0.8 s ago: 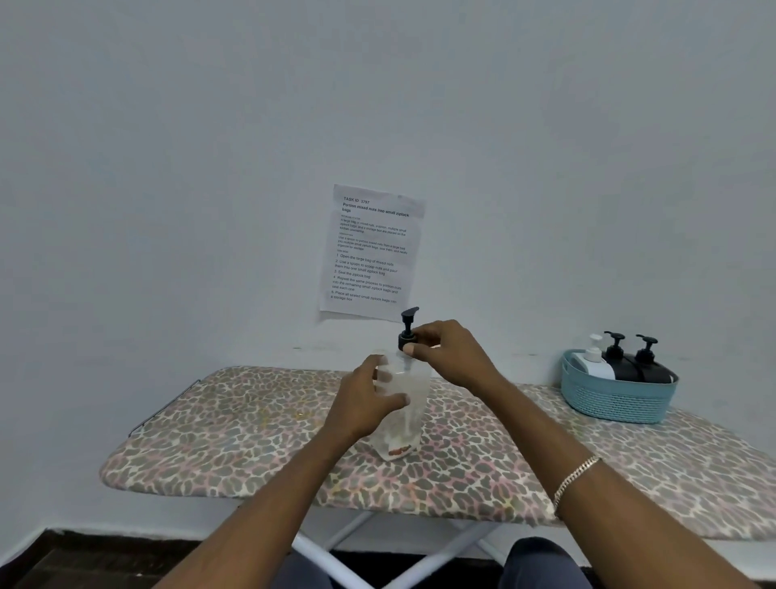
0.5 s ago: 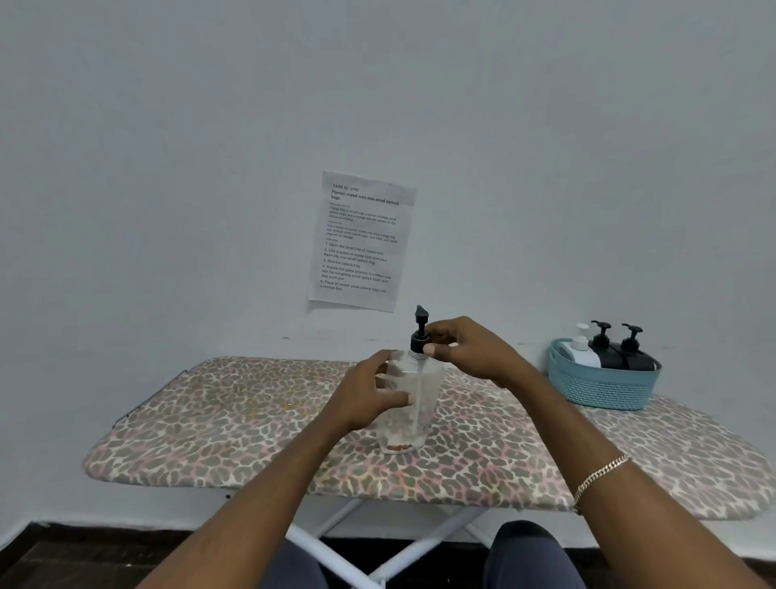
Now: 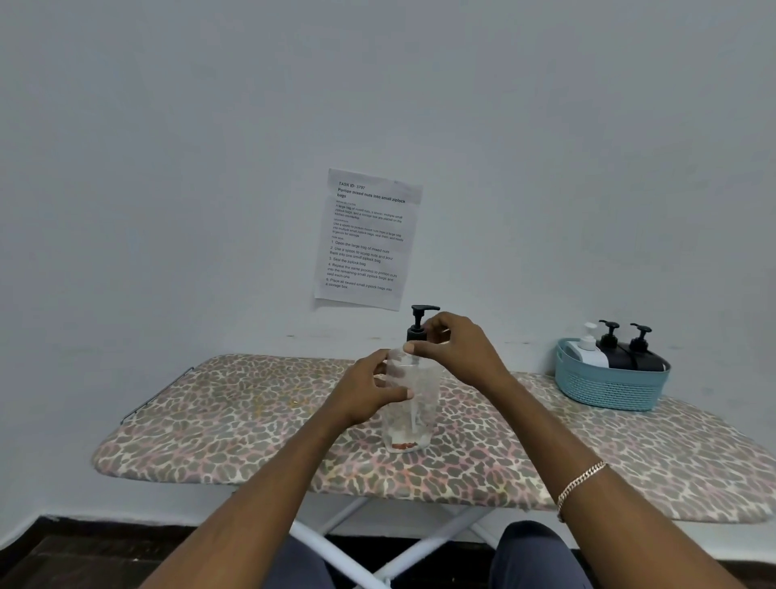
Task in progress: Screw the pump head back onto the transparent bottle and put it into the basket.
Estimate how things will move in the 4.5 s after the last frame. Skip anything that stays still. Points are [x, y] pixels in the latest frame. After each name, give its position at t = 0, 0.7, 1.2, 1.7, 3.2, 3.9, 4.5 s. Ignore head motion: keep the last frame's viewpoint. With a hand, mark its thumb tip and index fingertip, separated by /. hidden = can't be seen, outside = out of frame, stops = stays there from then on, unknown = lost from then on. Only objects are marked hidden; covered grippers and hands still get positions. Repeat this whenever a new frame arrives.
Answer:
right hand: [407, 343]/[422, 333] [406, 339]/[405, 320] [386, 340]/[413, 326] [390, 341]/[422, 333] [393, 337]/[410, 334] [400, 340]/[405, 330] [415, 360]/[413, 333]

